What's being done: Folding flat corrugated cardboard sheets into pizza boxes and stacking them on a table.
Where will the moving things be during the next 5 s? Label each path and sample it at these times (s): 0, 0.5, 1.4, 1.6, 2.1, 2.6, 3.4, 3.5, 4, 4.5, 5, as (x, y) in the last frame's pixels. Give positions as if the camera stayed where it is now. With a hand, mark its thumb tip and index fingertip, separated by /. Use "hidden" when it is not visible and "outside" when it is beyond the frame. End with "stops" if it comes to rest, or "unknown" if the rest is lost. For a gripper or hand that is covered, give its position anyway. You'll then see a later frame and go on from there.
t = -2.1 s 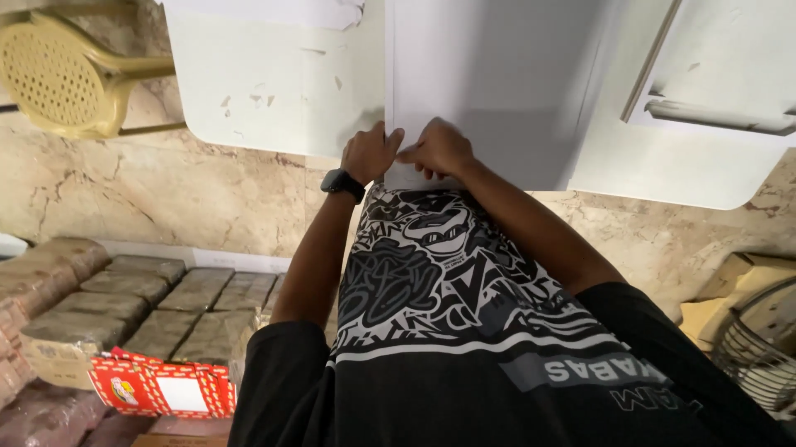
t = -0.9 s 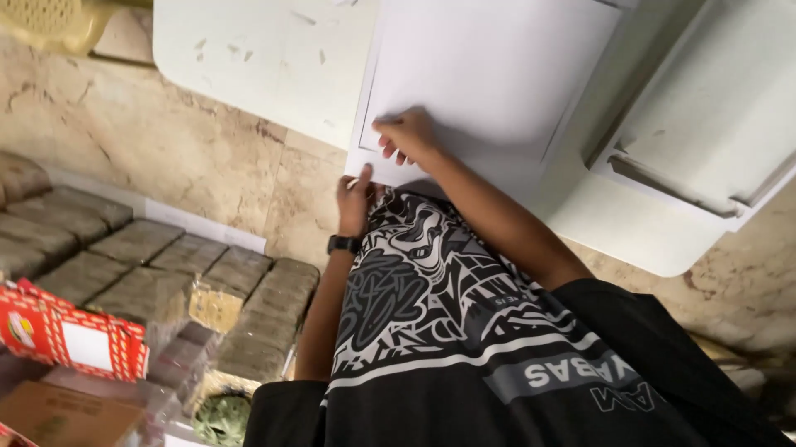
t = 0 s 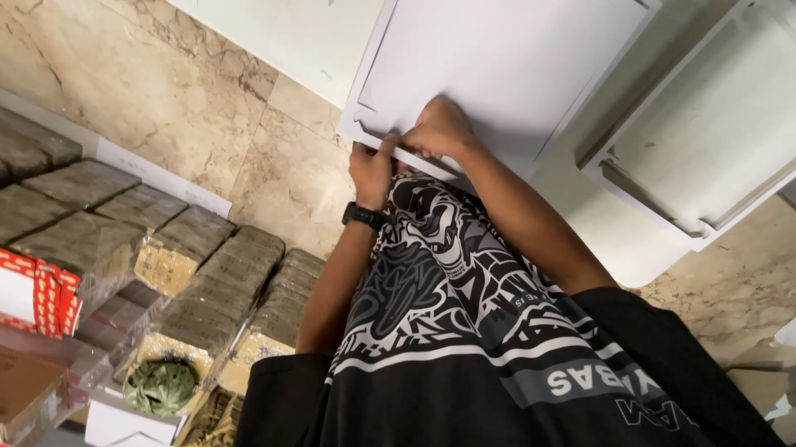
white die-cut cardboard sheets: (491, 68) (488, 71) (483, 62) (486, 62) (478, 59) (460, 61) (454, 57) (451, 54) (452, 53) (456, 52) (459, 52)
left hand: (391, 138)/(382, 147) (369, 136)/(347, 134) (361, 124)/(348, 131) (358, 123)/(348, 124) (351, 124)/(335, 104) (335, 102)/(322, 91) (478, 167)/(509, 91) (476, 166)/(508, 85) (447, 197)/(504, 136) (453, 199)/(504, 136) (448, 176)/(505, 141)
right hand: (403, 143)/(416, 145) (360, 121)/(386, 139) (362, 127)/(388, 142) (366, 121)/(389, 138) (418, 98)/(424, 105) (471, 189)/(483, 195) (456, 193)/(444, 211) (452, 192)/(442, 209) (466, 200)/(439, 205) (461, 200)/(441, 198) (464, 184)/(449, 212)

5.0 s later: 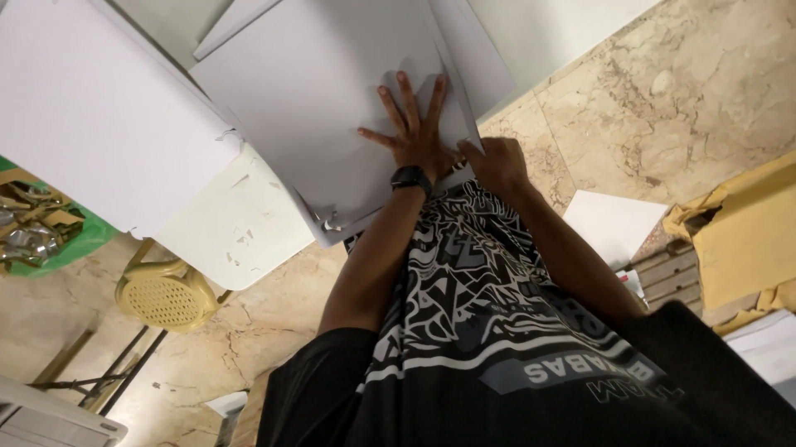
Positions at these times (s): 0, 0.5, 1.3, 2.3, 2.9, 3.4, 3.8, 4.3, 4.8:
white die-cut cardboard sheets: (336, 102) (333, 96) (500, 252) (397, 84) (400, 74) (394, 59) (399, 59) (384, 74) (388, 66)
left hand: (447, 148)/(437, 81) (392, 159)/(368, 118) (304, 231)/(224, 251) (351, 165)/(342, 178) (349, 170)/(347, 181) (347, 172)/(344, 184) (350, 175)/(345, 184) (339, 206)/(335, 220) (391, 185)/(393, 194)
right hand: (459, 142)/(480, 169) (465, 149)/(477, 146) unknown

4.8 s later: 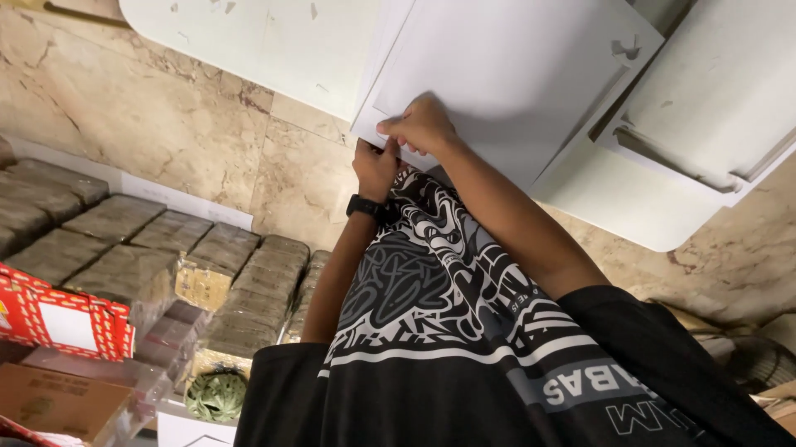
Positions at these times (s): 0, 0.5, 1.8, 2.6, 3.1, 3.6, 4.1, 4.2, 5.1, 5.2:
white die-cut cardboard sheets: (504, 75) (501, 71) (518, 69) (532, 56) (538, 73) (554, 91) (564, 97) (563, 97) (549, 76) (551, 75)
left hand: (396, 139)/(385, 146) (394, 135)/(387, 139) (391, 137)/(371, 145) (381, 126)/(363, 119) (442, 140)/(464, 67) (523, 183)/(556, 92) (503, 206)/(556, 132) stops
right hand: (381, 128)/(398, 134) (379, 127)/(398, 130) (383, 124)/(409, 132) (391, 121)/(408, 134) (508, 200)/(505, 202) (501, 199)/(494, 210) (521, 203)/(495, 208) (519, 202)/(493, 209) (519, 201)/(495, 221) (517, 202)/(502, 224)

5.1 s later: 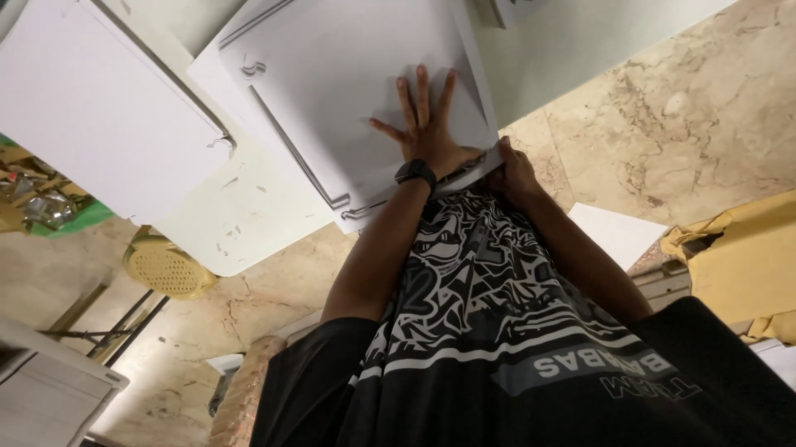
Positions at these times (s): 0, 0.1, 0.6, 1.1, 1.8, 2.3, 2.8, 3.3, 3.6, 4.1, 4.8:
white die-cut cardboard sheets: (363, 97) (361, 96) (360, 92) (358, 95) (377, 83) (380, 83) (365, 93) (352, 105) stops
white cardboard offcut frame: hidden hidden hidden hidden (364, 92) (365, 89) (350, 96) (351, 80) (378, 90) (304, 146) (223, 213)
left hand: (486, 157)/(448, 74) (486, 157)/(448, 73) (480, 148)/(451, 75) (466, 162)/(441, 81) (239, 59)/(219, 22) (245, 58)/(215, 23) (218, 73)/(180, 10) (197, 52)/(164, 31) (242, 40)/(220, 2) (116, 183)/(16, 175) (68, 274)/outside
right hand: (505, 135)/(500, 172) (505, 136)/(508, 169) (478, 145)/(483, 160) (480, 152)/(486, 157) (486, 173)/(478, 128) (498, 171)/(484, 130) (499, 171)/(484, 133) (508, 179)/(498, 133) (511, 172)/(501, 131) (515, 180)/(508, 142) (433, 220)/(413, 182)

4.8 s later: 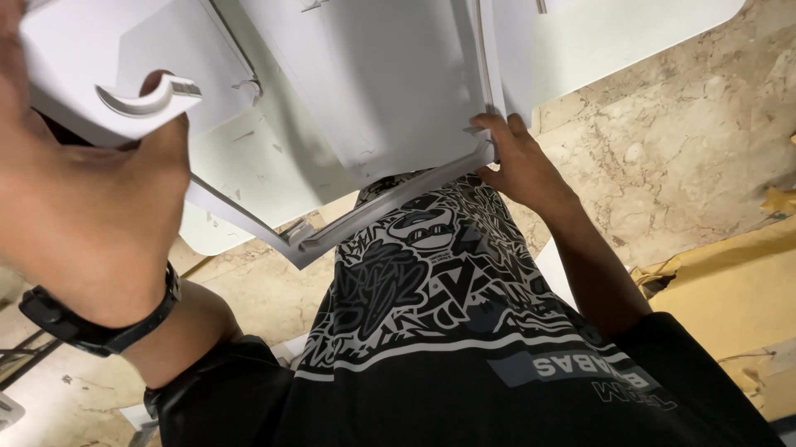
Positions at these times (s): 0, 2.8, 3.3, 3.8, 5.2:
white cardboard offcut frame: (311, 87) outside outside outside outside
right hand: (481, 173)/(472, 125) outside outside outside outside

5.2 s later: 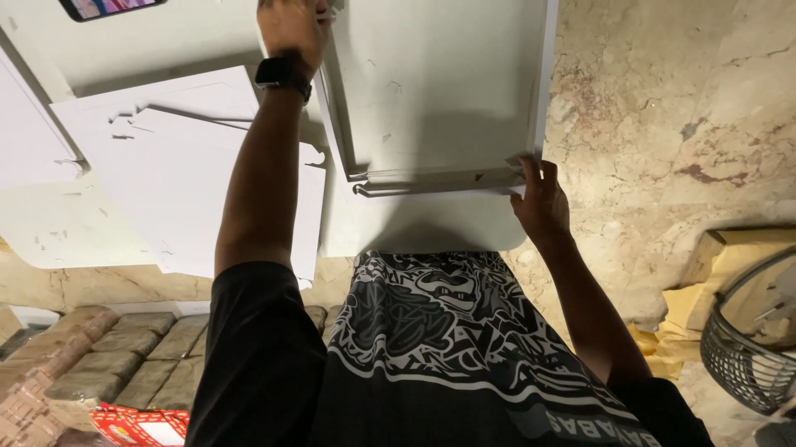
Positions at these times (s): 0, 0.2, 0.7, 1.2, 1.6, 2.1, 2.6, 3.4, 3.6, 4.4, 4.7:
left hand: (329, 15)/(322, 15) (328, 14)/(324, 3) (332, 15)/(318, 20) (330, 106)/(326, 93) (329, 102)/(332, 101) (357, 204)/(352, 161) (352, 189)/(351, 169) (357, 192)/(356, 171) (358, 190)/(358, 173) (356, 198)/(358, 180) (363, 196)/(360, 176)
right hand: (517, 196)/(521, 158) (514, 195)/(520, 157) (512, 194)/(515, 160) (502, 203)/(518, 158) (476, 220)/(506, 161) (503, 201)/(507, 164) (501, 203)/(513, 164) (506, 198)/(519, 160) (502, 201)/(516, 163) (509, 196)/(523, 159) (502, 202)/(513, 165)

